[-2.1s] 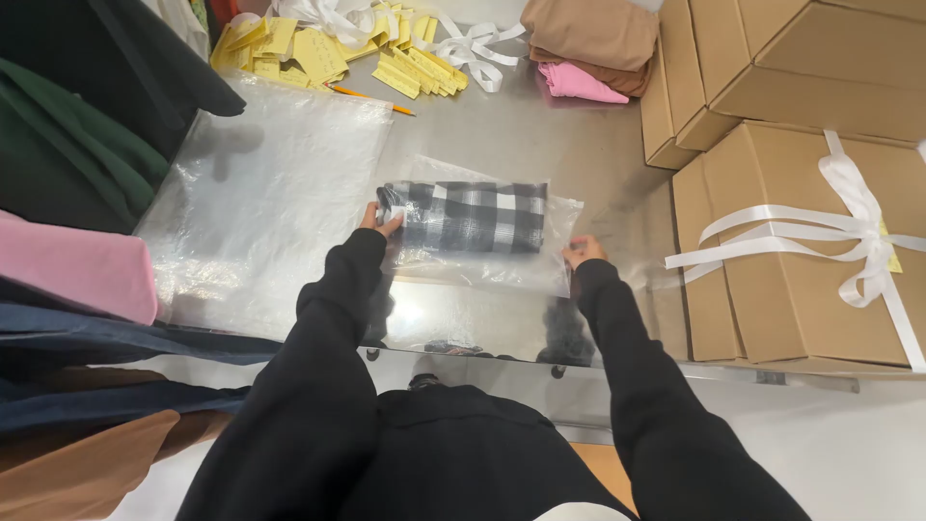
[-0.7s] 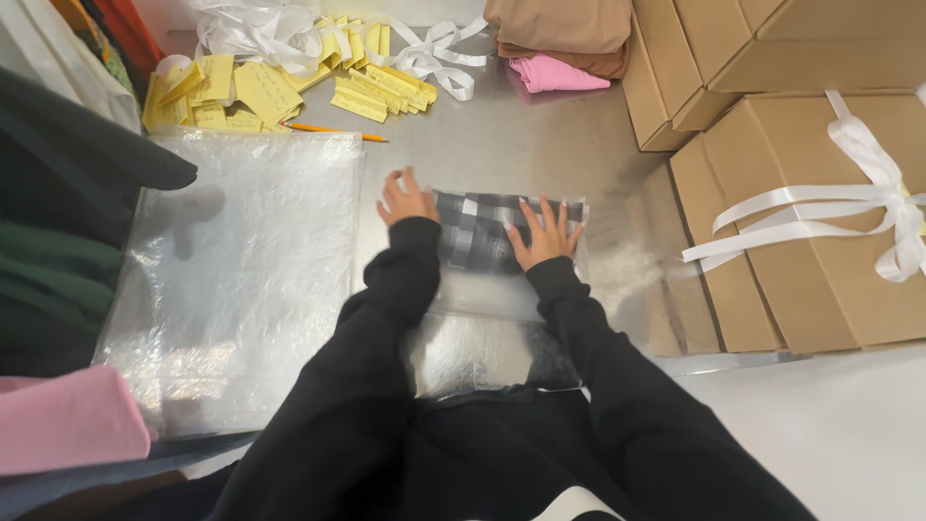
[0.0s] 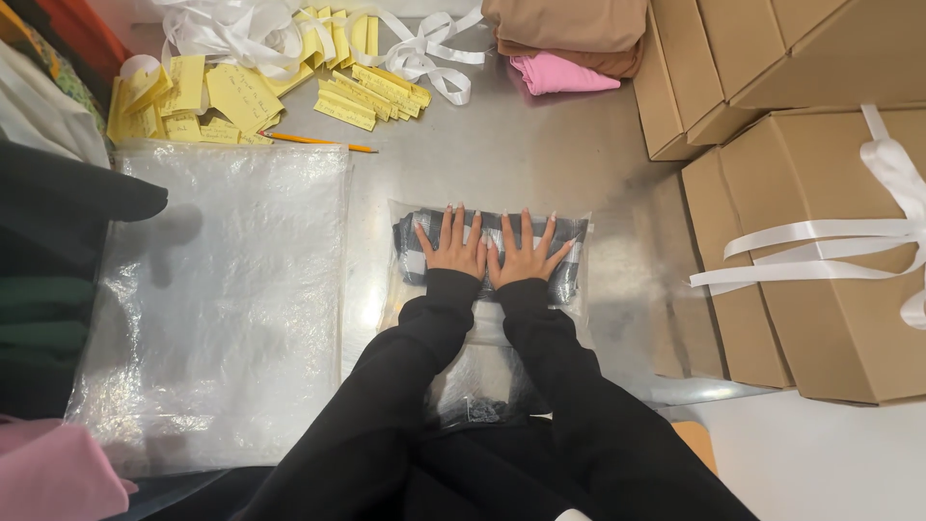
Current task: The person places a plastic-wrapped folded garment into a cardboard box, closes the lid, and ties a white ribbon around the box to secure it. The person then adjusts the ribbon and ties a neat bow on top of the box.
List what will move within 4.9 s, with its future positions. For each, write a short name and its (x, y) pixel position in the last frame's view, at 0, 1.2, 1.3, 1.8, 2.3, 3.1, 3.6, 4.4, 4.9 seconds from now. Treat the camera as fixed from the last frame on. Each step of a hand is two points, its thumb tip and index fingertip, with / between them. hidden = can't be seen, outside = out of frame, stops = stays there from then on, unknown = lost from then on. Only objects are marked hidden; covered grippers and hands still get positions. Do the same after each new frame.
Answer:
plaid garment in clear plastic bag: (489, 255) (491, 253) (490, 255) (434, 232) (301, 294) (257, 302) stops
left hand: (482, 237)/(479, 214) (396, 236)/(377, 216) (396, 237)/(371, 230) (308, 252)/(313, 262) (188, 366)/(154, 366) (348, 139)/(361, 143) outside outside outside
right hand: (494, 243)/(503, 216) (558, 257)/(580, 239) (585, 262)/(607, 254) (528, 238)/(528, 236) (390, 248)/(388, 237) (722, 226)/(732, 210) outside outside outside

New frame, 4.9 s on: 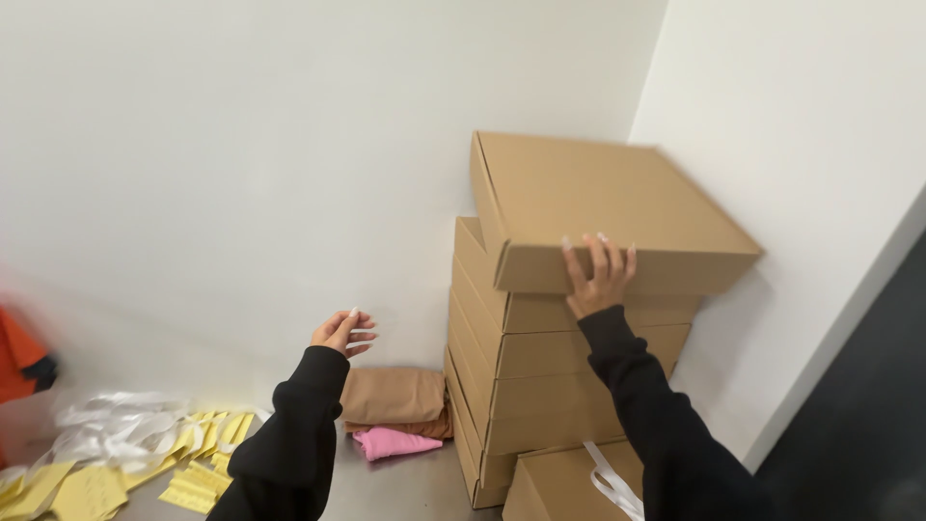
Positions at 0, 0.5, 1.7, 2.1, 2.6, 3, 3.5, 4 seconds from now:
brown cardboard box with hinged lid: (608, 214) (443, 290) outside outside outside (371, 519) (375, 493) (375, 493)
left hand: (357, 311)/(366, 317) (290, 397)/(319, 383) outside outside outside (229, 459)/(209, 447) (203, 407)/(203, 405) outside
right hand: (589, 271)/(562, 240) (402, 452)/(383, 456) outside outside outside (370, 429)/(342, 423) (359, 415)/(342, 412) outside

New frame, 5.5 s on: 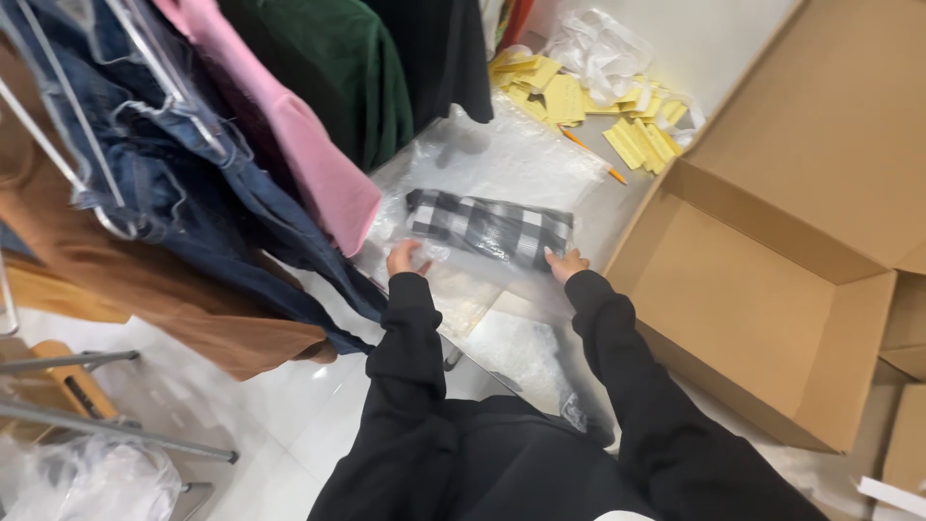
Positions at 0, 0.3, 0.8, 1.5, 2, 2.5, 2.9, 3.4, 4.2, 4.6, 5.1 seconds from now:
plaid garment in clear plastic bag: (488, 232) (490, 236) (542, 218) (744, 275) (740, 273) (747, 271) (747, 271) (747, 271) hidden hidden hidden
brown cardboard box with hinged lid: (767, 268) (767, 268) (767, 268) (767, 268) (767, 268) (767, 268) (772, 260) (767, 268) (770, 298) (769, 310) (728, 313)
left hand: (421, 239)/(410, 239) (368, 206)/(368, 223) (451, 191)/(449, 199) (666, 227)/(660, 224) (660, 255)/(660, 231) (682, 235)/(676, 198) (691, 158)/(686, 149) (675, 196)/(667, 191) (635, 236)/(633, 231) (651, 267)/(633, 247) (608, 296)/(577, 279)
right hand: (543, 249)/(574, 252) (556, 238)/(585, 246) (630, 225)/(638, 220) (838, 316)/(843, 315) (809, 325)/(820, 310) (849, 328)/(872, 299) (849, 342)/(869, 317) outside outside/(909, 405) (869, 443)/(890, 427) (798, 433)/(855, 442)

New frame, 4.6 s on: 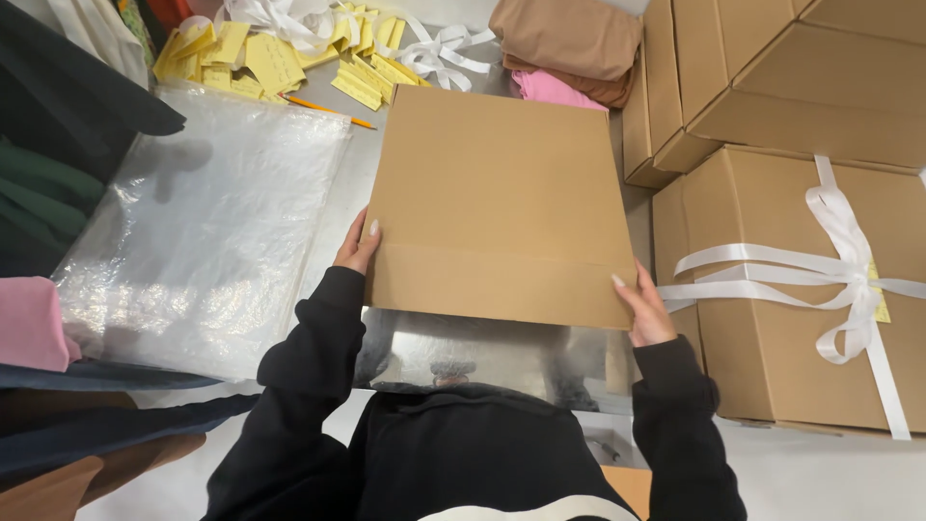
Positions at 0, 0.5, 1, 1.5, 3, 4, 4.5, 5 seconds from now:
brown cardboard box with hinged lid: (499, 207) (496, 216) (492, 214) (496, 197) (466, 260) (476, 213) stops
long white ribbon: hidden hidden hidden hidden hidden outside outside (298, 5)
left hand: (379, 220)/(368, 203) (394, 253)/(368, 248) (398, 246)/(368, 245) (399, 233)/(374, 248) (347, 239)/(338, 240) (325, 84)/(326, 90) (299, 14)/(298, 6) (316, 23)/(325, 56)
right hand: (616, 279)/(631, 253) (584, 291)/(623, 275) (582, 287)/(614, 276) (549, 300)/(595, 272) (574, 289)/(597, 288) (365, 83)/(367, 76) (363, 80)/(367, 78) outside/(315, 16)

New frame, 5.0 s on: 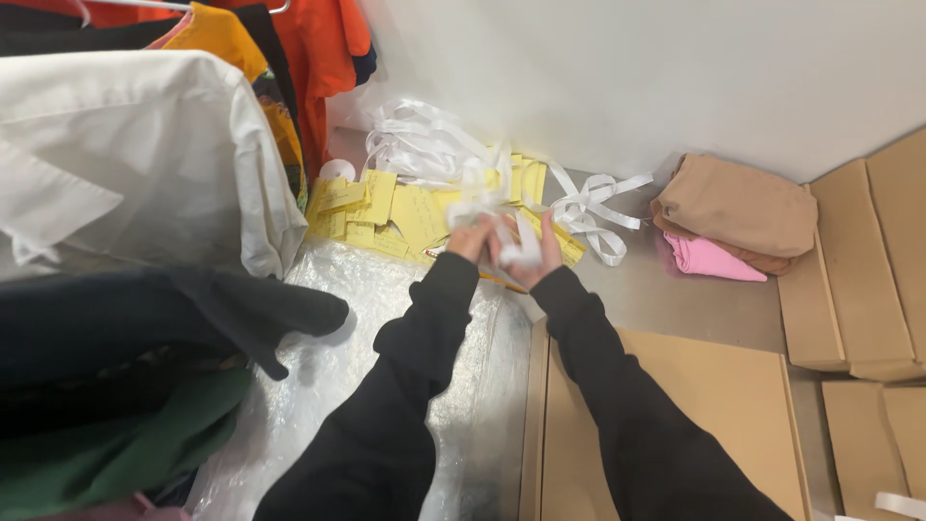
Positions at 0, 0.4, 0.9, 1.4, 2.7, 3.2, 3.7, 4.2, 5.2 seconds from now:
long white ribbon: (495, 217) (542, 289) (558, 385) (619, 435) (650, 445) (629, 481) outside outside outside
left hand: (497, 220)/(502, 252) (452, 303)/(443, 317) (551, 279)/(561, 284) (645, 470)/(641, 491) (606, 467)/(589, 437) (610, 516)/(594, 497) outside outside outside
right hand: (547, 206)/(500, 216) (606, 217)/(582, 205) (567, 390)/(565, 411) (686, 369)/(658, 354) (640, 455)/(659, 416) (639, 503)/(649, 487) outside outside outside

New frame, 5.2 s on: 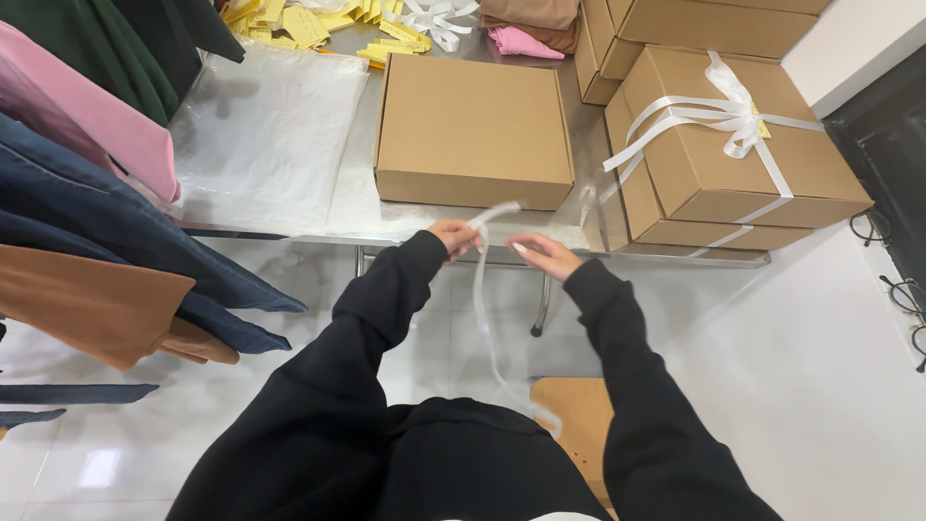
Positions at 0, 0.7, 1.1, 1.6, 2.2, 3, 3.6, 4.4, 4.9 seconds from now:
long white ribbon: (480, 268) (494, 246) (516, 233) (488, 251) (496, 244) (487, 233) (494, 223) stops
left hand: (476, 227)/(477, 241) (487, 218)/(501, 229) (464, 228)/(462, 237) (482, 255)/(485, 247) (483, 244)/(500, 225) (485, 233)/(470, 239) (456, 219)/(455, 208) (451, 215)/(444, 221) (452, 215)/(446, 220)
right hand: (516, 248)/(508, 237) (500, 246)/(491, 238) (563, 232)/(576, 227) (498, 261)/(497, 246) (497, 254)/(502, 233) (495, 233)/(502, 229) (533, 220)/(536, 228) (539, 228)/(541, 235) (534, 231)/(534, 243)

